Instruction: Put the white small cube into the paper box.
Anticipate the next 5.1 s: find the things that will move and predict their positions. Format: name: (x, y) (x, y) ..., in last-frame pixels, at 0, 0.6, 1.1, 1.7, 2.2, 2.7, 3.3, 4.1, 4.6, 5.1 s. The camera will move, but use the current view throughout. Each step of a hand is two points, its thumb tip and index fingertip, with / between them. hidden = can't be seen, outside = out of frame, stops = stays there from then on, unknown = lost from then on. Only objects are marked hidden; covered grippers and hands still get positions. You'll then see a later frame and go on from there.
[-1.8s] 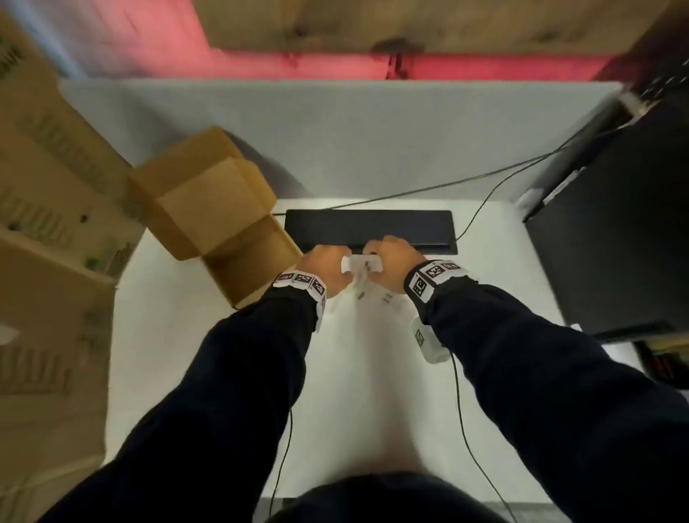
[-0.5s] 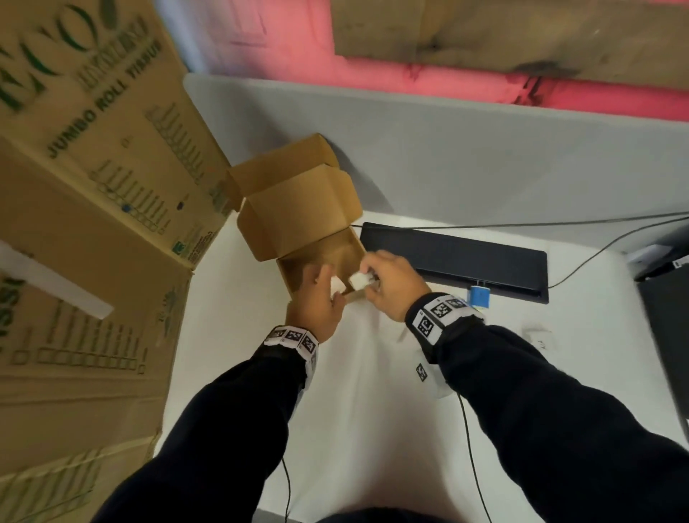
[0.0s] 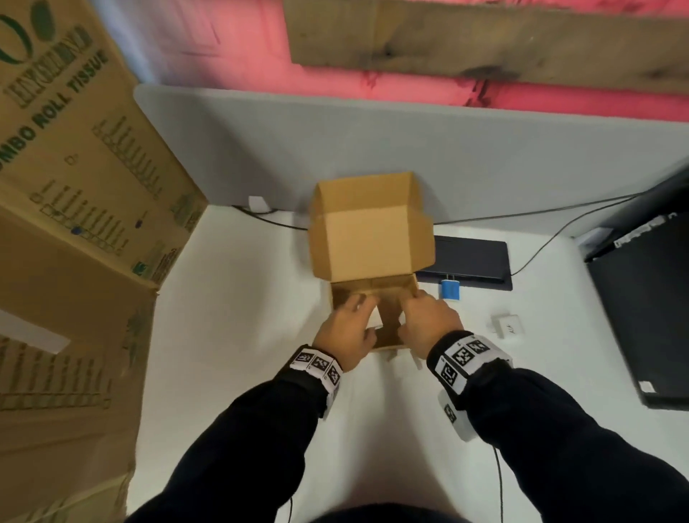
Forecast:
brown cardboard box with lid: (374, 283) (427, 280) (421, 274) stops
white charger cube: (374, 318) (397, 295) (392, 287) (390, 294) stops
white charger cube: (403, 318) (413, 316) (404, 295) (406, 312) (413, 310) (421, 310) hidden hidden hidden hidden
white charger cube: (403, 363) (403, 363) (403, 363) (403, 363) (403, 363) (411, 376) (400, 321) (388, 307) (387, 317) (389, 324)
left hand: (370, 329)/(376, 302) (369, 320)/(381, 311) (376, 317)/(382, 297) (373, 304)/(375, 303) (374, 306)/(377, 296) (383, 302)/(382, 286) (374, 302)/(389, 290) (374, 301)/(388, 290) (379, 306)/(387, 304) (380, 316)/(386, 306)
right hand: (406, 321)/(405, 311) (429, 320)/(423, 311) (409, 296)/(412, 294) (415, 319)/(410, 311) (421, 315)/(423, 307) (410, 389)/(408, 373) (398, 337)/(407, 318) (385, 318)/(394, 316) (391, 315)/(388, 316) (389, 314)/(382, 313)

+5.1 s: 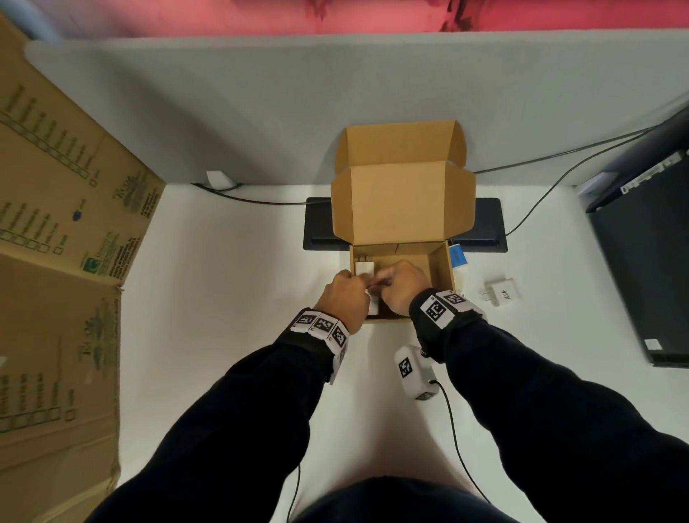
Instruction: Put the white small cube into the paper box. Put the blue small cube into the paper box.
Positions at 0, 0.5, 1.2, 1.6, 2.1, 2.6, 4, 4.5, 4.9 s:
brown cardboard box with lid: (401, 246) (401, 246) (401, 246) (401, 246) (394, 246) (394, 246) (389, 249) stops
white charger cube: hidden hidden (401, 286) (383, 280) (378, 277) stops
left hand: (362, 293)/(369, 281) (362, 291)/(368, 278) (379, 287)/(370, 278) (370, 280)/(358, 271) (368, 279)/(368, 261) (367, 280)/(373, 259) (364, 287)/(377, 272) (369, 283)/(373, 272) (367, 282)/(370, 272)
right hand: (372, 291)/(364, 289) (370, 293)/(378, 299) (405, 295)/(397, 275) (385, 290)/(385, 276) (375, 289)/(379, 274) (383, 283)/(380, 266) (397, 279)/(389, 273) (483, 300)/(490, 289) (454, 318)/(471, 288)

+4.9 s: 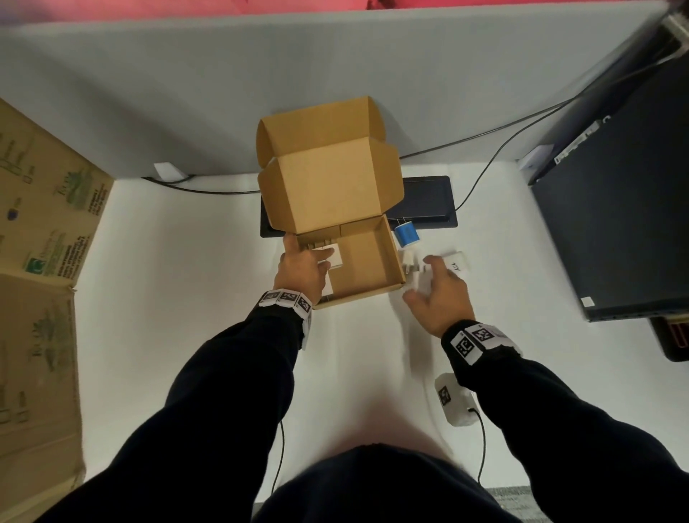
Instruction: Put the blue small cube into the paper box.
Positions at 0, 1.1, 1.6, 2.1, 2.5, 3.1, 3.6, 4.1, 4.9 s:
white charger cube: (422, 281) (340, 278) (338, 278) (340, 279) (350, 275) (349, 248) stops
left hand: (324, 264)/(328, 255) (323, 265)/(330, 254) (325, 266)/(330, 254) (330, 267)/(329, 253) (331, 269)/(330, 255) (331, 270)/(329, 247) (333, 270)/(332, 245) (335, 271)/(329, 246) (335, 280)/(329, 245)
right hand: (407, 292)/(423, 263) (348, 292)/(351, 284) (336, 296)/(347, 283) (336, 296)/(346, 273) (343, 277)/(348, 269) (348, 257)/(357, 254) (380, 241)/(377, 240) (447, 265)/(451, 248) (442, 263)/(446, 249)

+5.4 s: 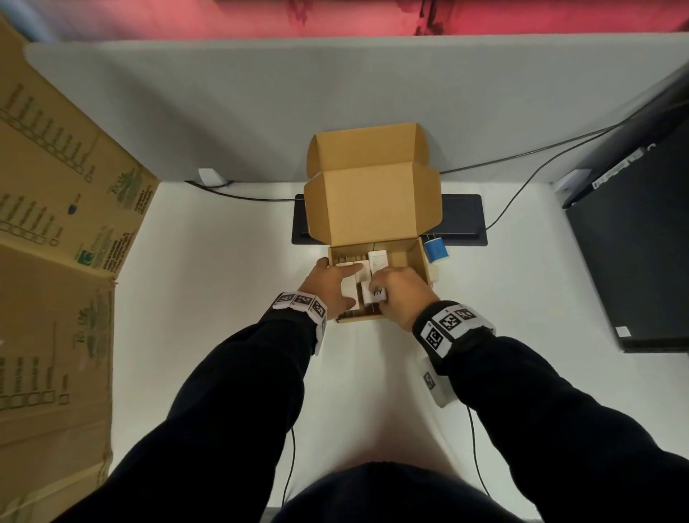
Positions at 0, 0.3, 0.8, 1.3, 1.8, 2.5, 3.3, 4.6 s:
blue charger cube: (435, 250) (435, 250) (435, 250) (435, 250) (435, 250) (435, 245) (437, 285) (372, 300)
left hand: (354, 301)/(357, 261) (353, 300)/(359, 261) (369, 294)/(359, 264) (370, 294)/(358, 264) (364, 294)/(361, 263) (364, 293)/(375, 265) (346, 284)/(370, 262) (351, 290)/(371, 263)
right hand: (382, 301)/(370, 291) (377, 302)/(370, 297) (388, 297)/(376, 272) (395, 293)/(381, 269) (402, 274)/(387, 257) (428, 276)/(426, 257) (433, 294)/(428, 281) (387, 300)/(380, 301)

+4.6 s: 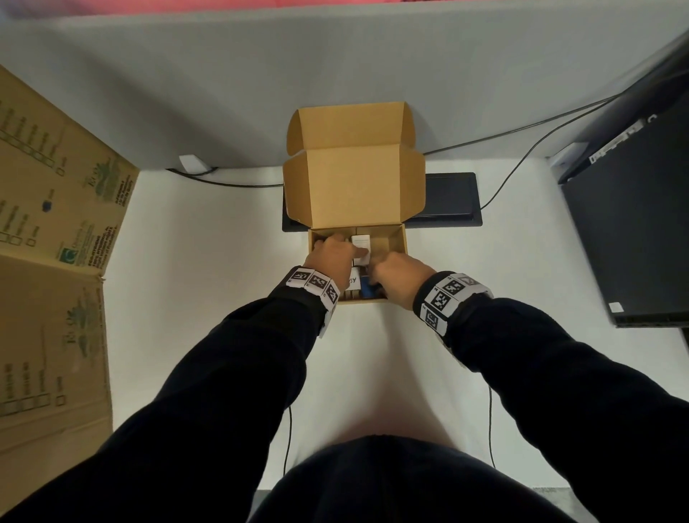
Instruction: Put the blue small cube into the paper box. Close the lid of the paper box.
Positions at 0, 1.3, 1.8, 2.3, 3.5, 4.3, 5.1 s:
small white charger cube: hidden hidden (418, 276) (414, 243) hidden hidden (387, 299)
left hand: (345, 277)/(364, 249) (348, 277)/(368, 254) (355, 274)/(362, 254) (367, 284)/(363, 263) (366, 283)/(357, 264) (357, 279)/(358, 263) (265, 194)/(300, 200)
right hand: (382, 286)/(375, 287) (377, 286)/(371, 287) (426, 299)/(417, 264) (422, 252)/(417, 237) (388, 280)/(392, 282) (386, 279)/(385, 284) (439, 178)/(411, 189)

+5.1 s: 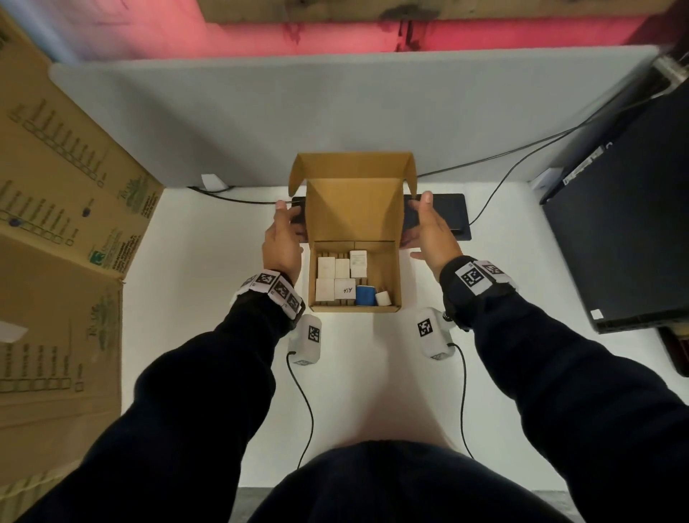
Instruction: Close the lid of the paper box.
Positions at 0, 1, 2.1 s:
brown cardboard box with lid: (354, 244) (367, 298) (371, 281)
left hand: (278, 202)/(307, 210) (333, 305)/(323, 333) (336, 289)/(332, 314)
right hand: (426, 189)/(404, 202) (407, 305)/(413, 320) (414, 307)/(407, 307)

